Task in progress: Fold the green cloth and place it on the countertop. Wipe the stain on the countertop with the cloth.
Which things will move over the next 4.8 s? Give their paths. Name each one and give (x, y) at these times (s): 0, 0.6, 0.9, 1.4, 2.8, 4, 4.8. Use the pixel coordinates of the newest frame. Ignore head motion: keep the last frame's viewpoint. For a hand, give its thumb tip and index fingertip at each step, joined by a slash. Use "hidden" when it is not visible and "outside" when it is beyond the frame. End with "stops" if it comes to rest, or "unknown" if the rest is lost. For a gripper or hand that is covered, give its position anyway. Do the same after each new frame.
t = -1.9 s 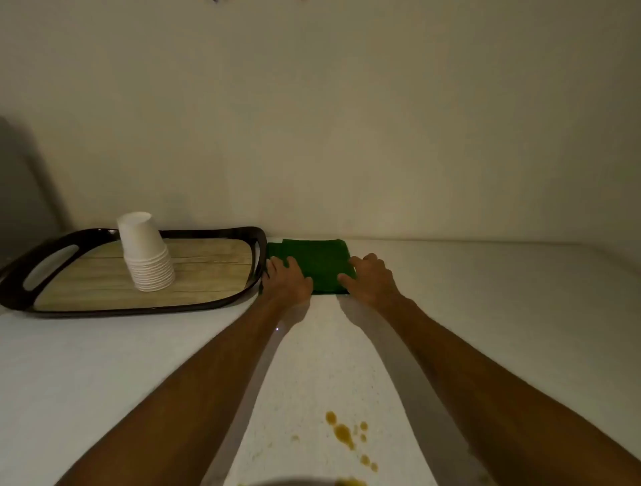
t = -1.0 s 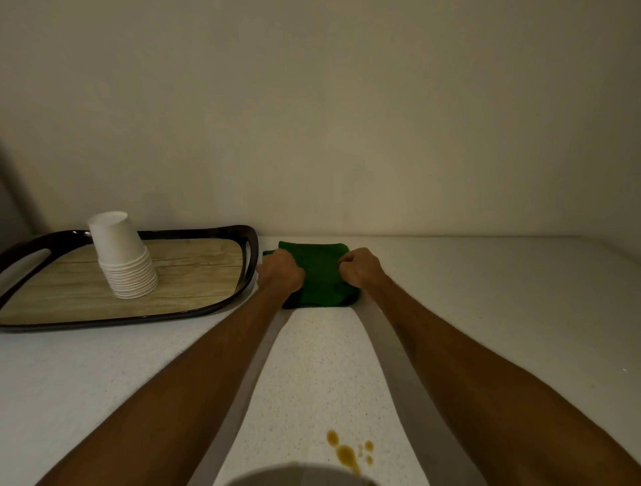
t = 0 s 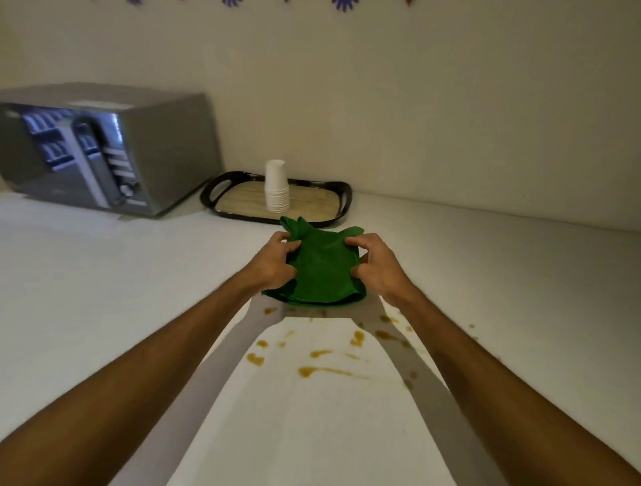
green cloth: (320, 265) (247, 303) (240, 305) (254, 293) (277, 337) (271, 337) (267, 357)
left hand: (289, 273)/(294, 241) (203, 311)/(218, 280) (202, 301)/(201, 286) (189, 299)/(193, 279) (191, 301)/(193, 279) (198, 303)/(197, 278) (199, 303)/(198, 279)
right hand: (355, 273)/(345, 243) (290, 309)/(283, 288) (270, 290)/(281, 281) (231, 289)/(249, 263) (258, 336)/(258, 302) (237, 337)/(250, 304) (245, 362)/(242, 323)

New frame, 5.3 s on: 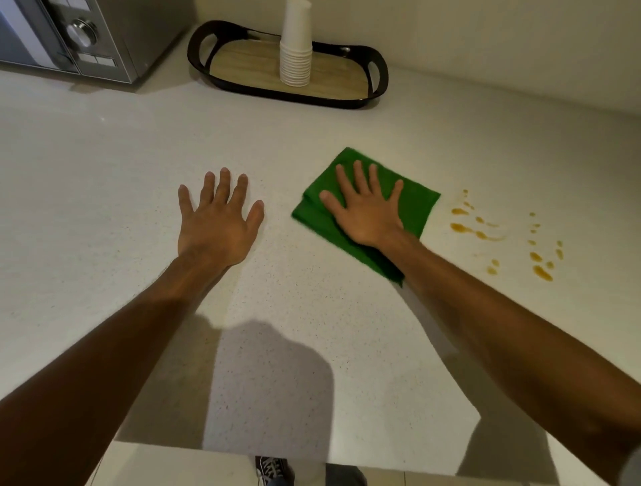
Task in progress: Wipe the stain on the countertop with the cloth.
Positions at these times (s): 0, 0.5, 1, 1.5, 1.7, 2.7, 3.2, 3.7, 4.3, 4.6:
green cloth: (368, 213) (359, 249) (403, 199) (387, 264) (408, 235) (411, 203) (404, 284) (426, 224) (463, 184) (440, 223)
left hand: (259, 203)/(241, 173) (260, 199)/(242, 171) (288, 209)/(272, 179) (288, 209)/(271, 180) (288, 209)/(271, 179) (289, 210)/(272, 179) (297, 208)/(279, 179) (339, 209)/(331, 182) (361, 212)/(335, 182) (356, 211)/(335, 181)
right hand: (323, 194)/(339, 169) (307, 233)/(335, 196) (364, 186)/(375, 159) (357, 274)/(339, 232) (372, 239)/(364, 199) (365, 185)/(392, 168) (377, 305)/(361, 254) (380, 211)/(400, 186) (425, 175)/(433, 154) (400, 225)/(399, 189)

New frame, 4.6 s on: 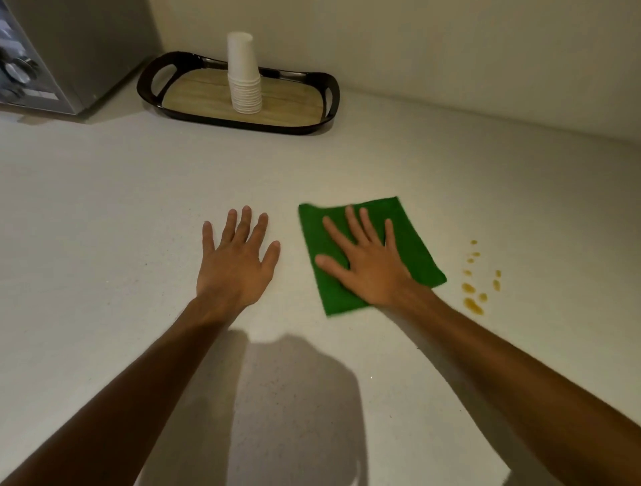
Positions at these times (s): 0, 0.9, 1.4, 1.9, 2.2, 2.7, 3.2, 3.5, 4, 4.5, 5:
green cloth: (366, 253) (373, 265) (390, 259) (388, 247) (399, 211) (401, 245) (385, 279) (420, 280) (504, 295) (522, 302) (450, 282)
left hand: (275, 242)/(261, 210) (275, 242)/(261, 211) (276, 242)/(261, 211) (276, 243)/(261, 211) (277, 243)/(262, 213) (278, 243)/(262, 212) (276, 244)/(261, 213) (326, 252)/(310, 220) (366, 263)/(346, 226) stops
right hand: (321, 256)/(329, 218) (333, 284)/(331, 239) (350, 246)/(361, 218) (361, 253)/(349, 220) (359, 194)/(383, 180) (376, 250)/(366, 217) (347, 286)/(344, 246) (399, 292)/(383, 251) (464, 266)/(489, 251) (495, 292)/(494, 257) (403, 258)/(438, 242)

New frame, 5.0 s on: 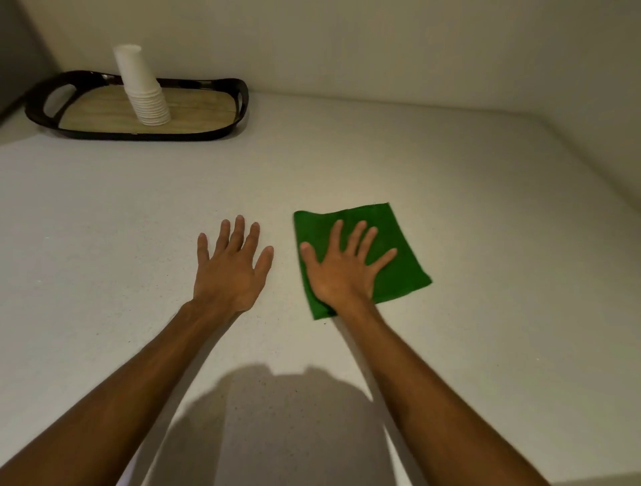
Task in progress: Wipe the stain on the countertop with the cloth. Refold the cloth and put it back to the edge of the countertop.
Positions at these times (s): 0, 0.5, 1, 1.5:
green cloth: (357, 258) (343, 263) (342, 265) (332, 213)
left hand: (267, 249)/(252, 223) (305, 261)/(298, 243) (303, 266)/(303, 242) (293, 209)/(291, 179)
right hand: (307, 242)/(344, 223) (374, 252)/(392, 252) (384, 257)/(369, 231) (383, 208)/(365, 179)

